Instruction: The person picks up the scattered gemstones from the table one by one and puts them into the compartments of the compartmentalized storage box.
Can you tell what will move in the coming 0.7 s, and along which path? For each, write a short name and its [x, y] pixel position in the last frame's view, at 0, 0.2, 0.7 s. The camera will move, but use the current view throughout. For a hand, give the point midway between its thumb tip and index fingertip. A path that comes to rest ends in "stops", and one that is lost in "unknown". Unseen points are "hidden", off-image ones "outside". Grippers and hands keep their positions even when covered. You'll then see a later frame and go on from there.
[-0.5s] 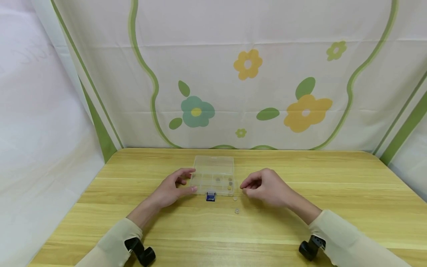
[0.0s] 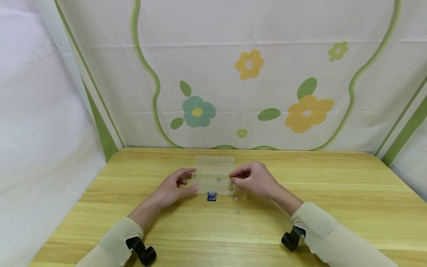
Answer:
dark gemstone: [231, 178] [228, 177] [222, 175]
right hand: [232, 182] [229, 180] [223, 178]

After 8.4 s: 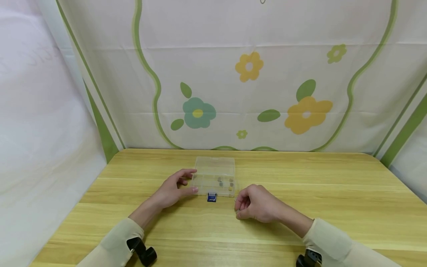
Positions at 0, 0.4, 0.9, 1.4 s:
clear pale gemstone: [236, 212] [236, 213] [237, 211] [235, 196]
right hand: [238, 218] [239, 218] [241, 215] [237, 202]

